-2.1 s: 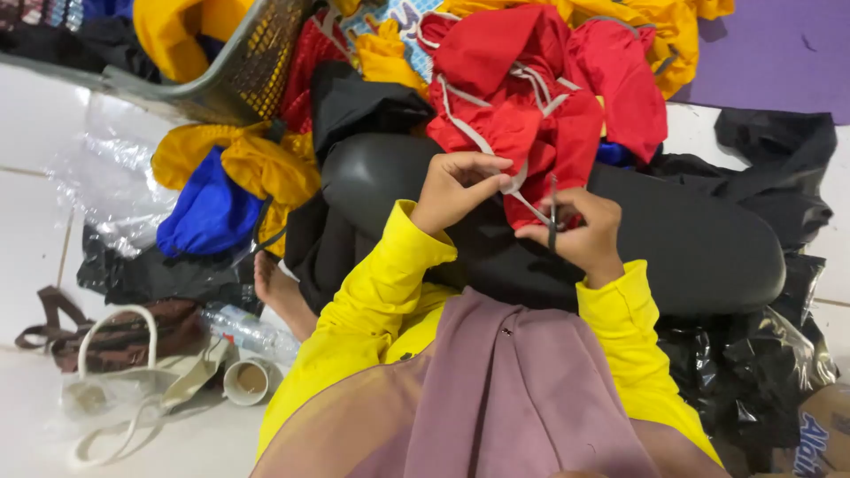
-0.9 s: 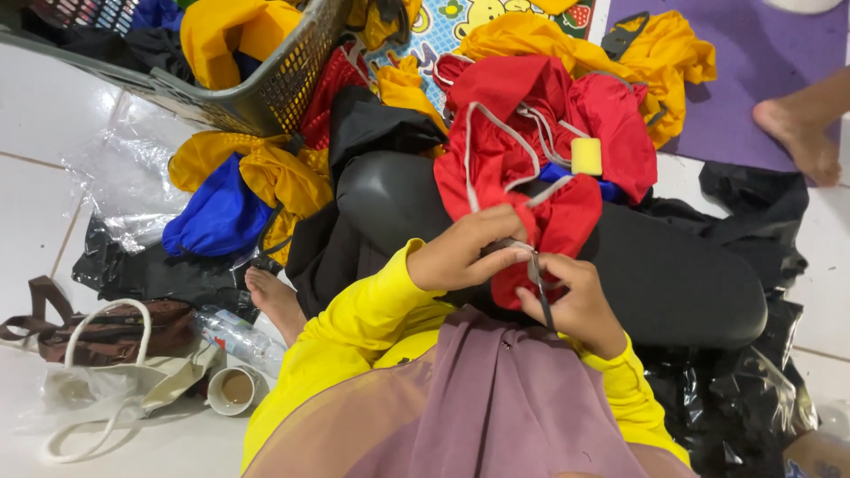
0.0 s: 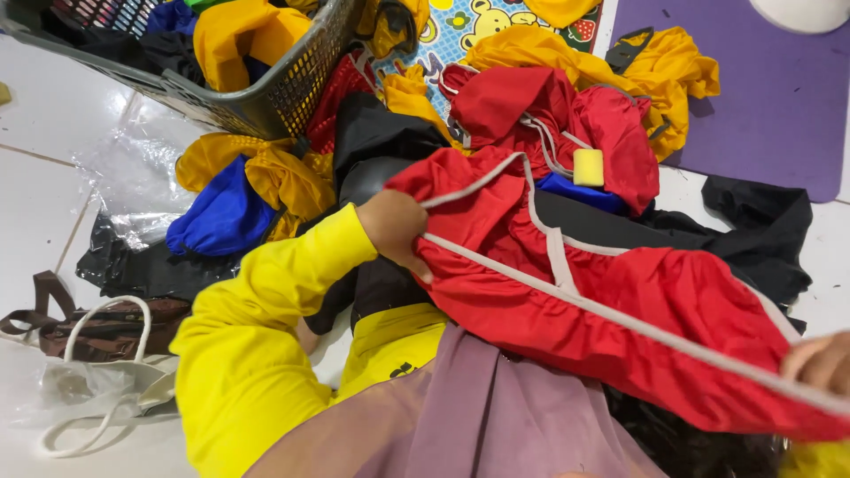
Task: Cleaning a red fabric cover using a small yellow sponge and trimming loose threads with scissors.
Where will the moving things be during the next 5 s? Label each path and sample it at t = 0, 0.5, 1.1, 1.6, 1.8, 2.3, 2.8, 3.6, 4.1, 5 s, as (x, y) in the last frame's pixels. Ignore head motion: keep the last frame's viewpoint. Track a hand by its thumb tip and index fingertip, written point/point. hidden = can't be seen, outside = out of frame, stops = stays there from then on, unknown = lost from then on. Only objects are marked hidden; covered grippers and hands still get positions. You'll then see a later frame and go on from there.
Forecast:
red fabric seat cover with grey trim: (598, 305) (561, 215) (576, 167) (551, 122) (553, 160) (489, 187) (499, 181) (494, 180) (481, 170) (532, 218)
black-handled scissors: (747, 353) (806, 359) (841, 355) (757, 349) (726, 347) (723, 375) hidden hidden hidden hidden
left hand: (432, 286)/(403, 237) (388, 127)/(327, 24) (360, 99)/(305, 46) (273, 52)/(268, 28) (320, 156)/(320, 151) (272, 201)/(278, 181) (321, 210)/(326, 184) (320, 204)/(311, 184) (322, 180)/(311, 173) (337, 167)/(338, 155)
right hand: (816, 375)/(785, 385) (752, 333)/(796, 270) (763, 324)/(799, 284) unknown

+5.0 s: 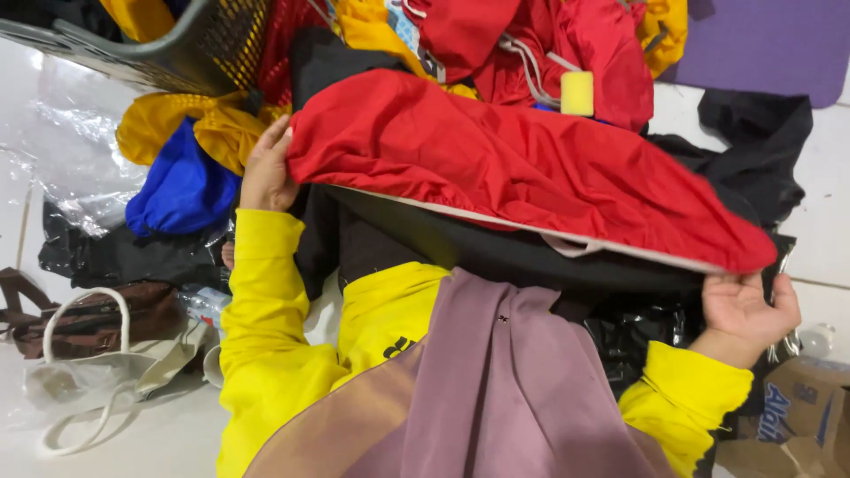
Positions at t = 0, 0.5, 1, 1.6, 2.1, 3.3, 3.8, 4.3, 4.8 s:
red fabric seat cover with grey trim: (518, 166) (549, 181) (543, 173) (529, 181) (534, 185) (544, 191) (543, 187) (534, 184) (529, 188)
left hand: (295, 126)/(294, 111) (338, 94)/(339, 88) (328, 110)/(313, 138) (308, 124)/(308, 120) (317, 138)/(308, 150) (459, 142)/(445, 112) (523, 231)/(550, 185) (516, 269)/(555, 260) (514, 278)/(540, 279)
right hand: (774, 275)/(767, 244) (795, 299)/(782, 310) (770, 262)/(771, 253) (780, 238)/(780, 226) (786, 243)/(769, 226) (707, 173)/(712, 166) (731, 185)/(723, 202) (699, 123)/(684, 158) (686, 142)/(681, 158)

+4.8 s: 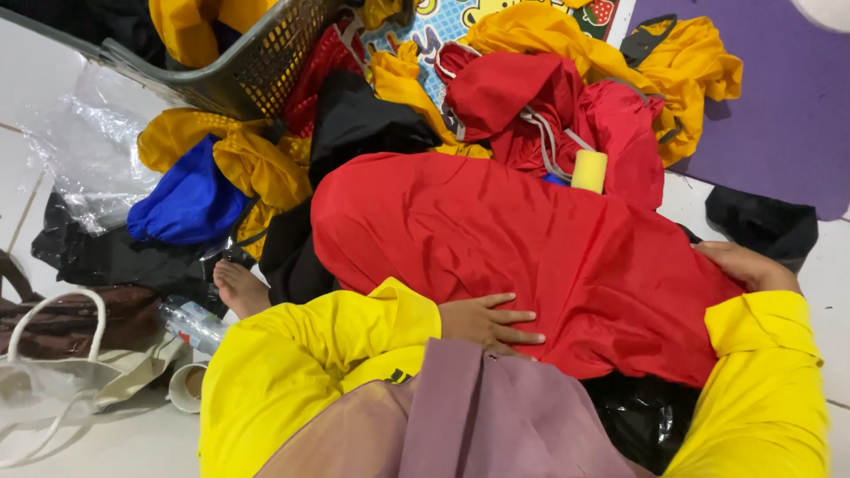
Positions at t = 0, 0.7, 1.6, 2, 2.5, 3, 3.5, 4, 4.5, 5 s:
red fabric seat cover with grey trim: (531, 259) (540, 254) (530, 288) (530, 288) (538, 288) (530, 278) (539, 282) stops
small yellow sponge: (588, 171) (582, 165) (620, 209) (597, 212) (451, 280) (698, 310) (658, 310) (518, 287) (551, 273) (688, 305)
left hand: (503, 351)/(530, 357) (471, 236)/(462, 195) (426, 263)/(421, 212) (475, 266)/(478, 218) (440, 229)/(429, 189) (450, 234)/(468, 197) (481, 259)/(480, 215) (473, 249)/(473, 216) (479, 270)/(483, 219) (476, 280)/(480, 228)
right hand: (690, 242)/(684, 257) (568, 179)/(583, 146) (616, 212)/(652, 179) (589, 213)/(595, 204) (448, 272)/(449, 236) (696, 300)/(722, 302) (657, 300)/(673, 303) (516, 282)/(525, 262) (547, 267)/(566, 244) (673, 303)/(696, 294)

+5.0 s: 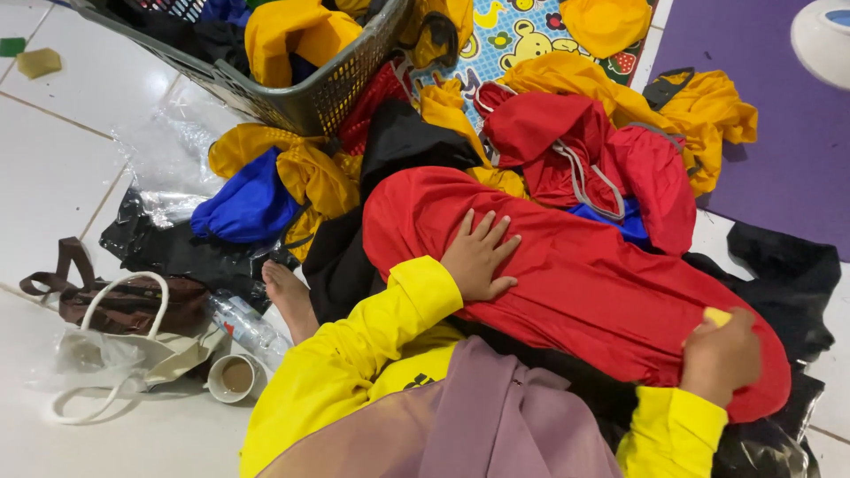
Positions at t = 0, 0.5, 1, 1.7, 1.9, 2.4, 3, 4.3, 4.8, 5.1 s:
small yellow sponge: (717, 319) (623, 284) (491, 228) (444, 228) (527, 204) (445, 192) (523, 241) (623, 318) (550, 301) (739, 331)
left hand: (516, 281)/(520, 236) (510, 288)/(508, 234) (453, 203)/(438, 167) (434, 189)/(421, 173) (425, 185)/(413, 171) (417, 188)/(412, 171) (416, 192)/(417, 174) (528, 313)/(538, 284) (525, 319)/(517, 318) (529, 326)/(517, 318)
right hand: (703, 316)/(725, 308) (620, 294)/(631, 274) (494, 235)/(502, 205) (452, 228)/(455, 205) (521, 207)/(526, 192) (449, 196)/(449, 181) (524, 249)/(525, 235) (628, 317)/(632, 308) (572, 298)/(574, 272) (738, 329)/(747, 323)

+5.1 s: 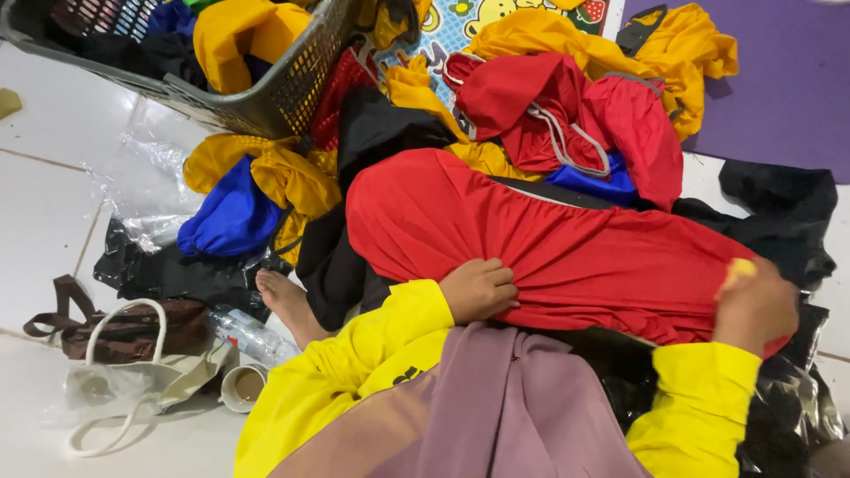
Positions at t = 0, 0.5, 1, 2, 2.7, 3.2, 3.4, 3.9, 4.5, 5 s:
small yellow sponge: (738, 274) (551, 243) (617, 254) (709, 289) (702, 251) (589, 213) (616, 198) (654, 224) (684, 240) (614, 256)
left hand: (522, 299)/(510, 293) (520, 279)/(512, 229) (518, 275)/(512, 226) (517, 274)/(513, 231) (528, 328)/(549, 291) (523, 321)/(541, 289) (524, 319)/(539, 289) (526, 315)/(538, 291) (524, 318)/(536, 291) (518, 274)/(516, 231)
right hand: (737, 272)/(746, 264) (558, 248)/(556, 223) (624, 256)/(632, 230) (701, 287)/(709, 268) (683, 263)/(706, 231) (578, 227)/(583, 204) (603, 210)/(616, 177) (640, 222)/(653, 204) (670, 244)/(691, 230) (610, 261)/(619, 239)

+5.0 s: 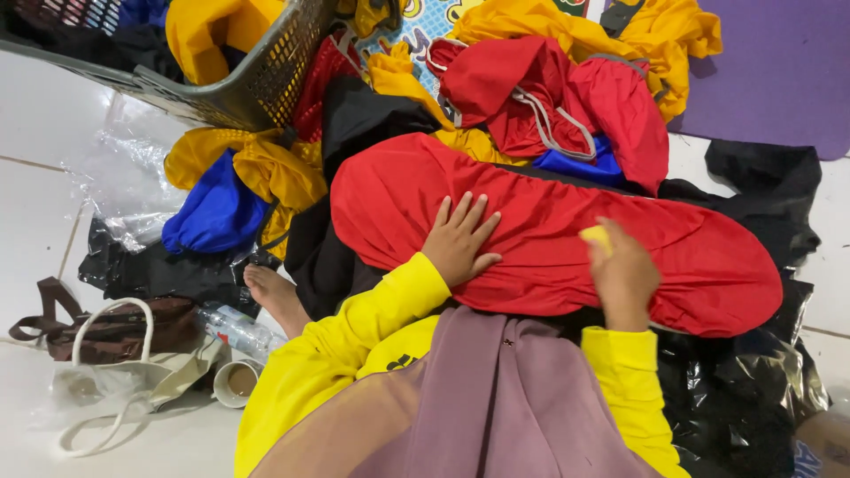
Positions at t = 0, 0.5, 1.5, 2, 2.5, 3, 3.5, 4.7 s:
small yellow sponge: (596, 238) (514, 248) (531, 191) (502, 144) (427, 165) (402, 208) (450, 159) (447, 155)
left hand: (502, 259)/(498, 216) (470, 243)/(477, 195) (398, 205)/(371, 164) (430, 230)/(388, 189) (408, 222)/(373, 189) (410, 222)/(381, 187) stops
right hand: (593, 243)/(601, 221) (520, 261)/(519, 238) (525, 205)/(531, 176) (494, 143)/(502, 128) (426, 174)/(426, 154) (400, 202)/(393, 184) (446, 165)/(453, 134) (444, 161)/(457, 139)

